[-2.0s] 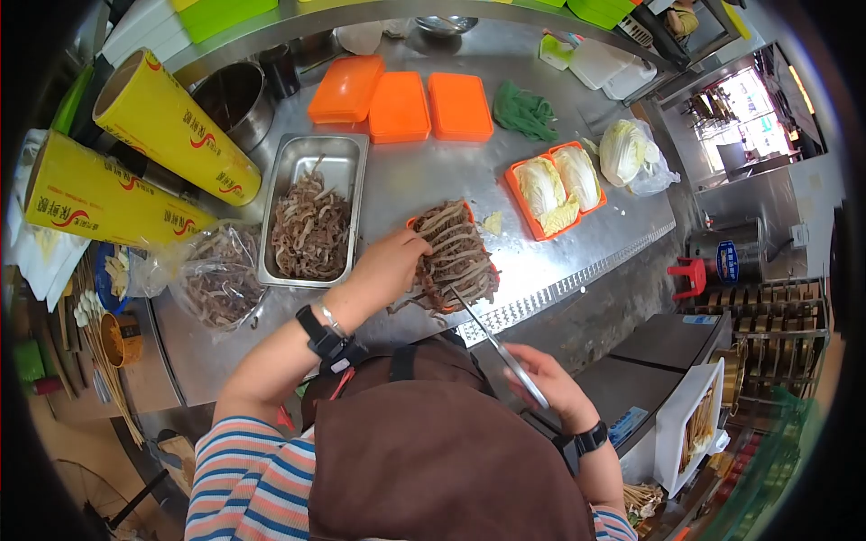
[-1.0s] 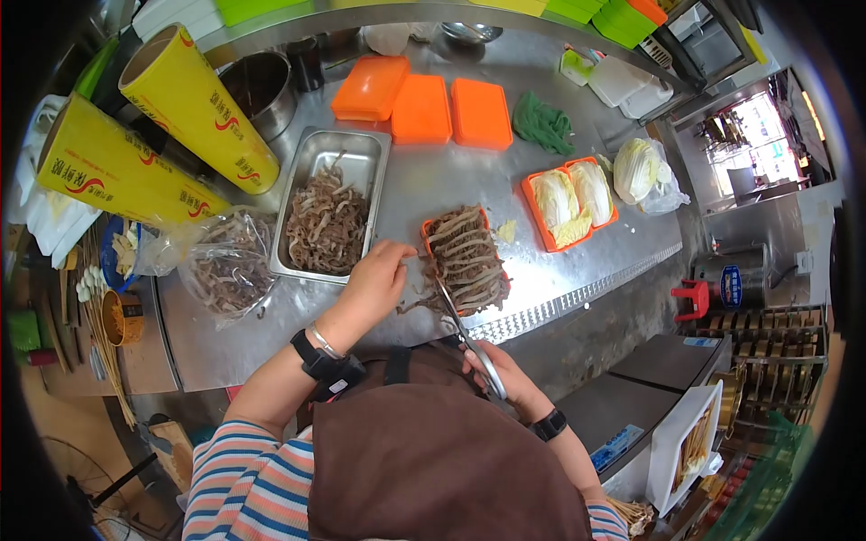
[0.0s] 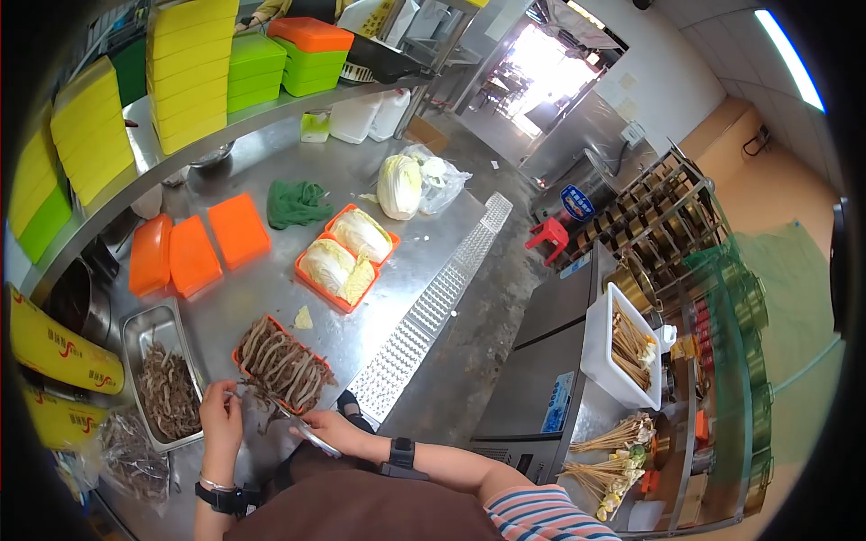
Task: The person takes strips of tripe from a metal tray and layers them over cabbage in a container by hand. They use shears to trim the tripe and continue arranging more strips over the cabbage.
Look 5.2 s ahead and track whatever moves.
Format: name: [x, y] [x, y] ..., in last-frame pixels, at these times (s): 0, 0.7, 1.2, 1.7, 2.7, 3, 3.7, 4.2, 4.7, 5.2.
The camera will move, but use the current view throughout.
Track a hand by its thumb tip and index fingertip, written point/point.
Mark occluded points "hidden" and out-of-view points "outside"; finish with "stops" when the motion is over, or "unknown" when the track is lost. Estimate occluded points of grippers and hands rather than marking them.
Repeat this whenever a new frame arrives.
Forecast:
metal kitchen shears: [302, 427] [315, 435] [327, 422] [301, 409] [321, 420] [330, 421] [346, 334] [335, 315] stops
small bunch of tripe strips: [248, 388] [259, 386] [257, 374] [258, 378] [269, 389] [244, 391] [244, 391] [244, 391] [244, 391] [267, 405]
left hand: [233, 399]/[231, 387] [242, 386]/[234, 360] [242, 374]/[244, 369] [242, 377]/[246, 371] [259, 395]/[261, 389] [270, 395]/[268, 384] [298, 413]/[291, 397] [308, 412]/[298, 407] [267, 427]/[259, 425] [284, 419]/[261, 395]
right hand: [291, 429]/[300, 430] [333, 448]/[335, 444] [340, 434]/[339, 433] [300, 417]/[312, 424] [323, 429]/[338, 436] [338, 432]/[343, 436] [364, 356]/[362, 331] [348, 377]/[347, 365] [338, 363]/[343, 352] [350, 354]/[356, 347]

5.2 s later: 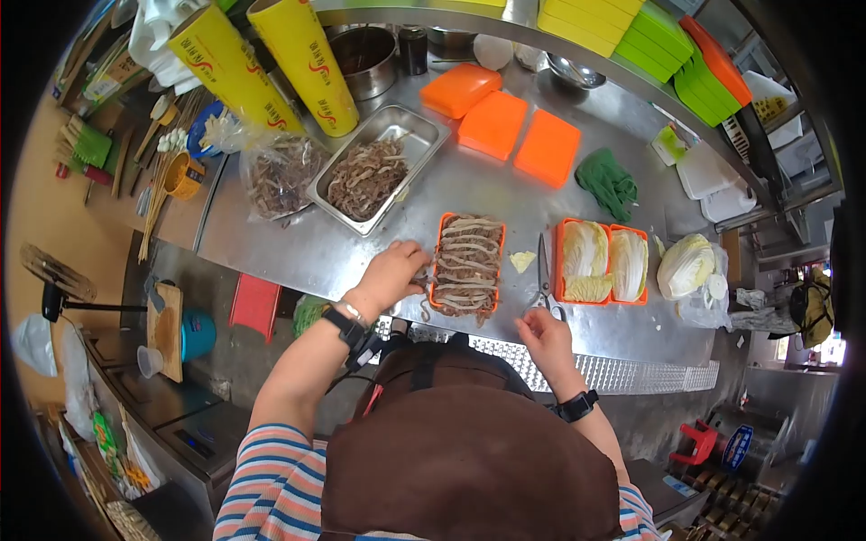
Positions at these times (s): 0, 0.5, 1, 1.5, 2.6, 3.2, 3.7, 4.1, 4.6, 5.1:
small bunch of tripe strips: [421, 272] [424, 276] [472, 282] [470, 284] [468, 288] [474, 297] [474, 298] [480, 295] stops
left hand: [417, 293]/[427, 260] [420, 272]/[421, 263] [467, 281]/[478, 267] [459, 293]/[466, 284] [461, 307]/[460, 300] [462, 302]/[460, 297] [462, 311]/[461, 298] [471, 311]/[478, 295] [471, 306]/[475, 304] [472, 308]/[474, 305]
right hand: [518, 325]/[527, 326] [521, 336]/[529, 340] [524, 337]/[532, 343] [483, 285]/[488, 278] [475, 307]/[479, 303] [489, 326]/[489, 313] [482, 321]/[471, 318] [491, 317]/[480, 312] [486, 310]/[489, 305] [492, 313]/[494, 308]

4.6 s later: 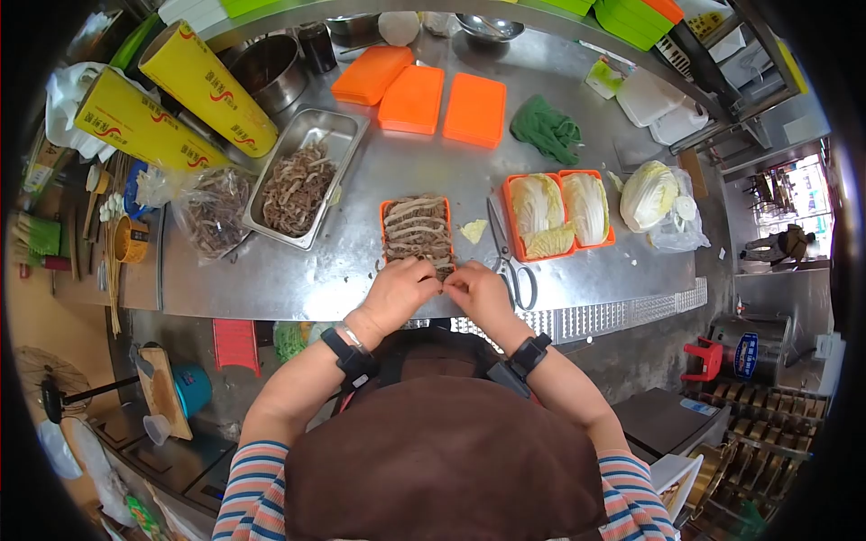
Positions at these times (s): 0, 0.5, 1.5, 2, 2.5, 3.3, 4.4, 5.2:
small bunch of tripe strips: [441, 272] [443, 272] [432, 279] [430, 278] [426, 282] [403, 276] stops
left hand: [430, 293]/[433, 289] [432, 294]/[434, 290] [430, 296]/[423, 264] [417, 294]/[415, 288] [414, 307]/[414, 298] [398, 297]/[395, 284] [390, 297]/[385, 295] [373, 289]/[366, 273]
right hand: [448, 292]/[449, 286] [454, 294]/[455, 288] [450, 293]/[453, 289] [451, 291]/[455, 289] [446, 302]/[445, 292] [419, 292]/[416, 288] [419, 295]/[411, 294] [422, 297]/[414, 295]

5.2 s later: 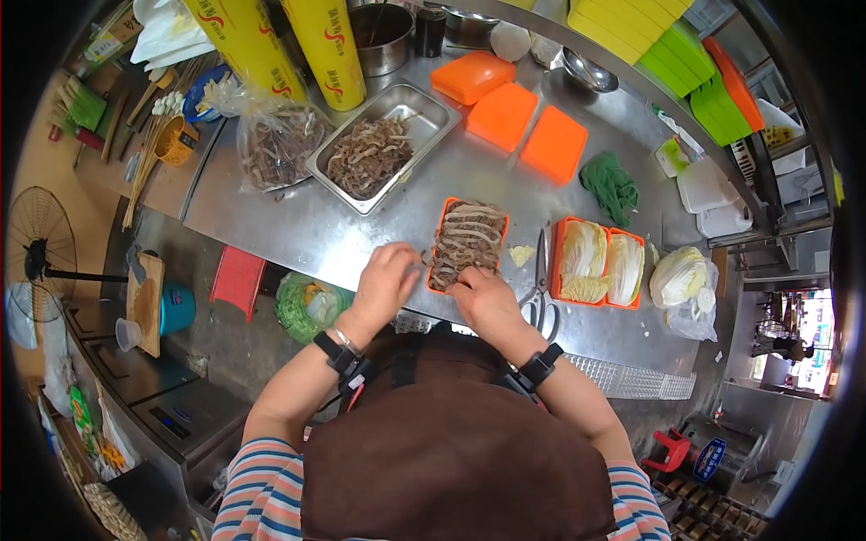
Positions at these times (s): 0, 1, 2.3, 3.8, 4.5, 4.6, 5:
left hand: [417, 275]/[417, 257] [433, 257]/[435, 252] [432, 257]/[437, 250] [425, 244]/[426, 237] [434, 237]/[439, 218] [461, 222]/[463, 194] [488, 234]/[496, 207]
right hand: [461, 299]/[454, 294] [466, 304]/[460, 292] [505, 314]/[503, 309] [508, 323]/[507, 317] [527, 283]/[525, 270] [528, 253]/[528, 233] [513, 238]/[510, 216]

